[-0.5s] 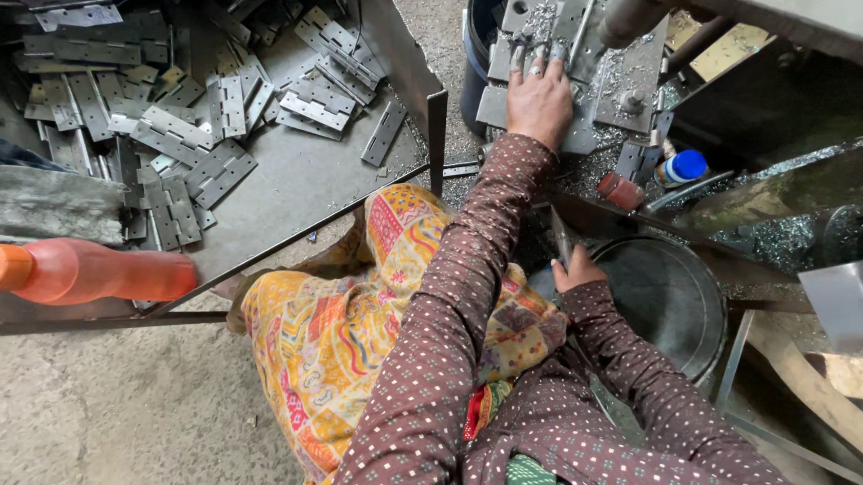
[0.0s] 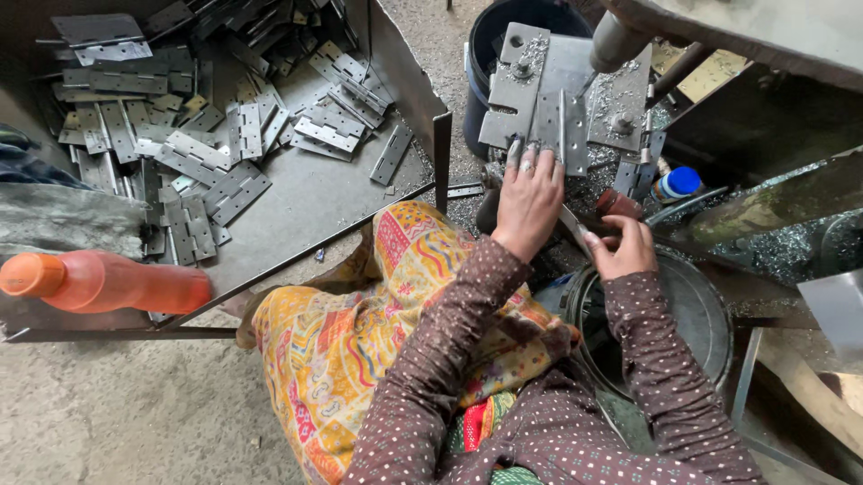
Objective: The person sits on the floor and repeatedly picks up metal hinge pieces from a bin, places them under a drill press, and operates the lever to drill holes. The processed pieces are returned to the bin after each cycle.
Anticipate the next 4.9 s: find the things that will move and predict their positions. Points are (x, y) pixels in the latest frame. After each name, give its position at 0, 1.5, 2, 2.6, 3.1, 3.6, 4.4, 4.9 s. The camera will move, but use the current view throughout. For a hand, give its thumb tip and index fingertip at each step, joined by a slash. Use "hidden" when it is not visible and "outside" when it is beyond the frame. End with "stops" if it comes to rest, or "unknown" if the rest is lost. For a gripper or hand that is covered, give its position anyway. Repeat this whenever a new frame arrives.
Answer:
steel hinge: (561, 131) (564, 116) (560, 114) (562, 114) (563, 103) (563, 99) (574, 62) (568, 65)
metal drill press lever: (578, 232) (571, 250) (576, 236) (572, 243) (581, 230) (576, 238) (566, 251) (582, 230)
left hand: (551, 177)/(552, 156) (555, 154)/(548, 141) (554, 147)/(549, 140) (554, 147)/(548, 132) (555, 137)/(548, 128) (555, 141)/(550, 131) (559, 116)/(554, 111) (452, 263)/(450, 242)
right hand: (588, 237)/(608, 219) (561, 260)/(587, 243) (562, 264)/(593, 245) (559, 268)/(589, 248) (563, 263)/(597, 244) (559, 269)/(593, 249) (555, 272)/(583, 256) (574, 254)/(599, 237)

